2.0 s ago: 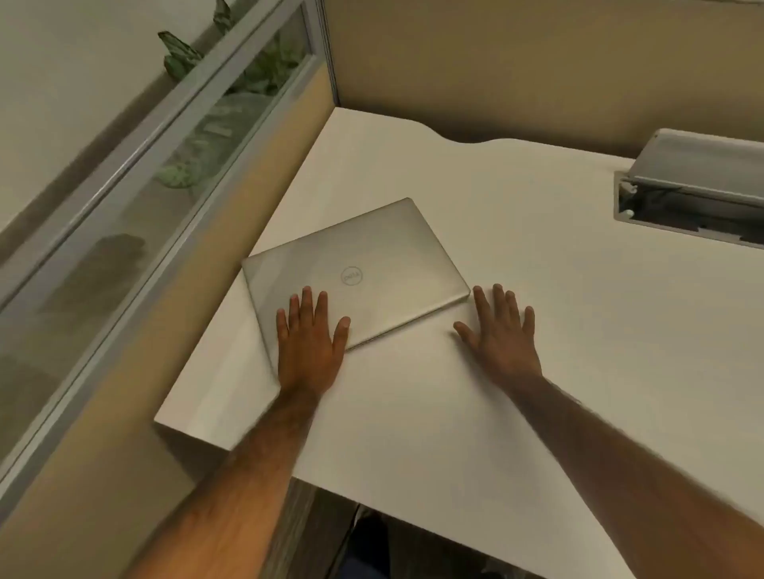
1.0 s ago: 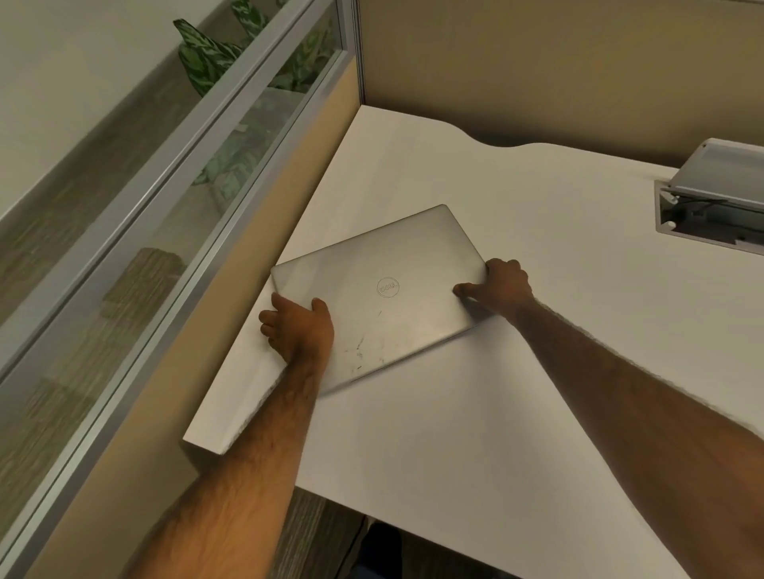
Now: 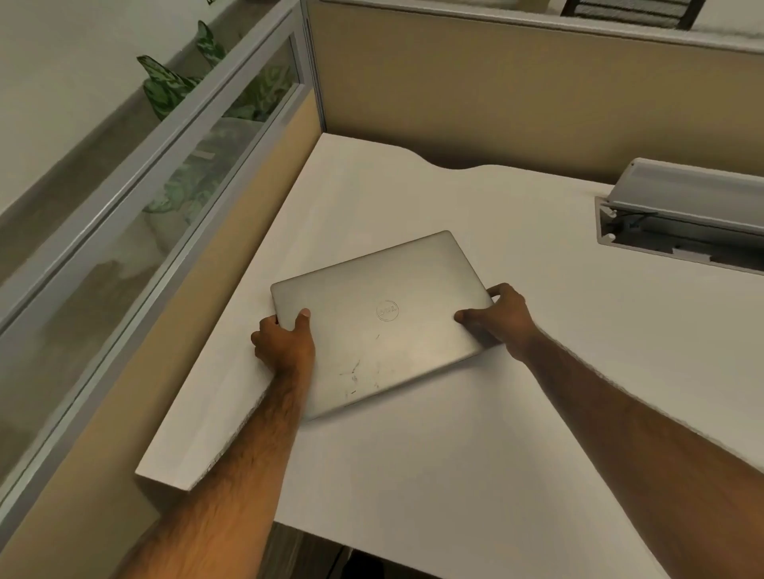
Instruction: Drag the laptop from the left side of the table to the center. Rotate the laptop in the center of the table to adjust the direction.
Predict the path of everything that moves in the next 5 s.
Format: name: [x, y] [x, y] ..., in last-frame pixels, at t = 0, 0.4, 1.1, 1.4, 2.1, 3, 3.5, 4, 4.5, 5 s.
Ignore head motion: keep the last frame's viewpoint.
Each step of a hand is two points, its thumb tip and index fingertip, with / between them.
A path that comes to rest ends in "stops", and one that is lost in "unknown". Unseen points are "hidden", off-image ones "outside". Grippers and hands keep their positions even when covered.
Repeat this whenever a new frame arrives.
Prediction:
silver Dell laptop: [387, 312] [480, 330] [561, 354] [559, 355] [560, 356] [560, 354] [562, 354] [578, 348] stops
left hand: [306, 309]/[284, 322] [392, 319]/[366, 328] [472, 328]/[439, 333] [468, 330]/[436, 337] [486, 327]/[450, 301] [546, 303]/[525, 285] [540, 302]/[529, 286] [547, 293]/[539, 283] [540, 288]/[527, 277] [519, 311]/[499, 299]
right hand: [454, 314]/[484, 297] [552, 338]/[581, 325] [632, 373]/[657, 366] [629, 376]/[655, 368] [640, 387]/[663, 392] [584, 413]/[578, 432] [582, 418]/[575, 427] [607, 405]/[622, 432] [626, 382]/[657, 424] [633, 351]/[669, 380]

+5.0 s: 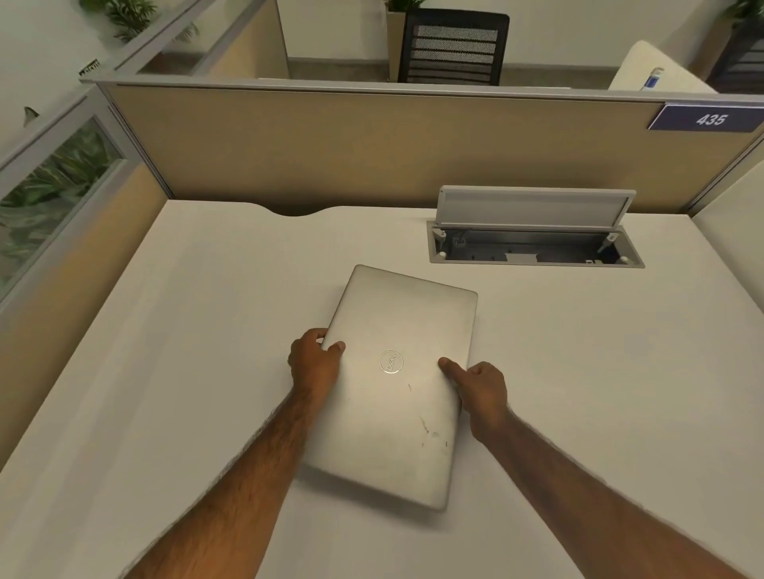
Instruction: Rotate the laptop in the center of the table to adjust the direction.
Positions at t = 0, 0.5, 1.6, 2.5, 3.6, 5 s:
left hand: [342, 343]/[328, 334] [341, 358]/[325, 351] [348, 389]/[328, 385] [348, 388]/[333, 384] [368, 406]/[344, 407] [343, 315]/[322, 309]
right hand: [441, 359]/[472, 379] [437, 345]/[470, 360] [422, 327]/[454, 336] [433, 343]/[460, 343] [421, 324]/[432, 323] [451, 394]/[490, 408]

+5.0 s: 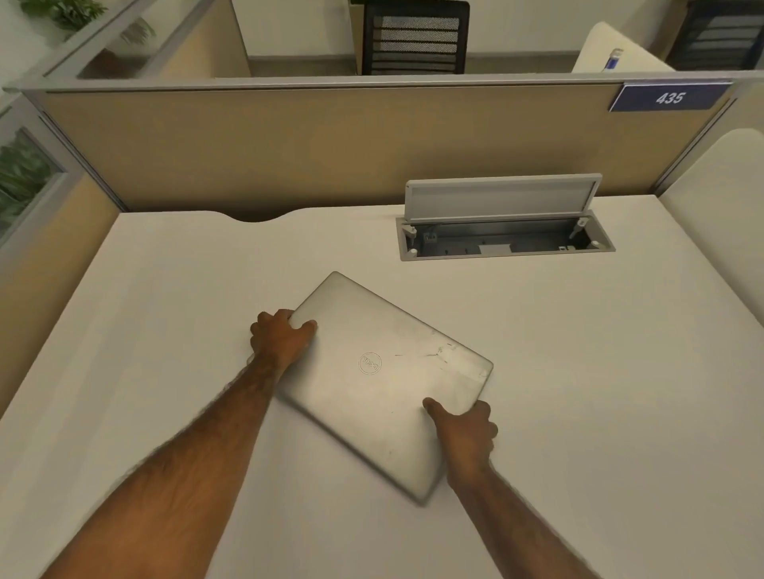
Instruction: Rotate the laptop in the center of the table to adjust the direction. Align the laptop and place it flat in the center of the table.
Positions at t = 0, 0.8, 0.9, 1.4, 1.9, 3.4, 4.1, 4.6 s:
silver Dell laptop: [370, 364] [366, 364] [367, 362] [353, 364] [339, 369] [328, 375] stops
left hand: [312, 323]/[290, 317] [285, 340]/[265, 338] [281, 343]/[263, 341] [265, 366]/[246, 368] [252, 380]/[233, 383] [233, 397]/[216, 393] [240, 402]/[216, 391] [245, 407]/[218, 395]
right hand: [426, 398]/[469, 407] [430, 384]/[469, 376] [429, 379]/[470, 370] [415, 360]/[452, 342] [399, 361]/[433, 342] [388, 367]/[422, 345] [389, 373]/[427, 351] [391, 373]/[428, 355]

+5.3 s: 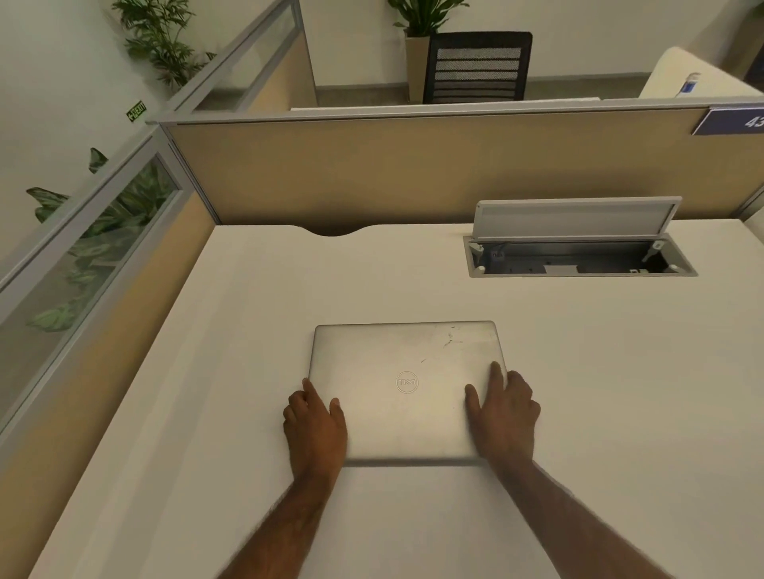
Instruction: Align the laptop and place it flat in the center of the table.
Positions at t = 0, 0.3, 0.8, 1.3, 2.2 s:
left hand: [334, 402]/[304, 384] [368, 400]/[346, 364] [366, 394]/[320, 368] [367, 395]/[323, 369] [368, 400]/[328, 371]
right hand: [473, 388]/[498, 369] [436, 398]/[458, 365] [445, 396]/[494, 371] [453, 388]/[494, 363] [466, 387]/[501, 367]

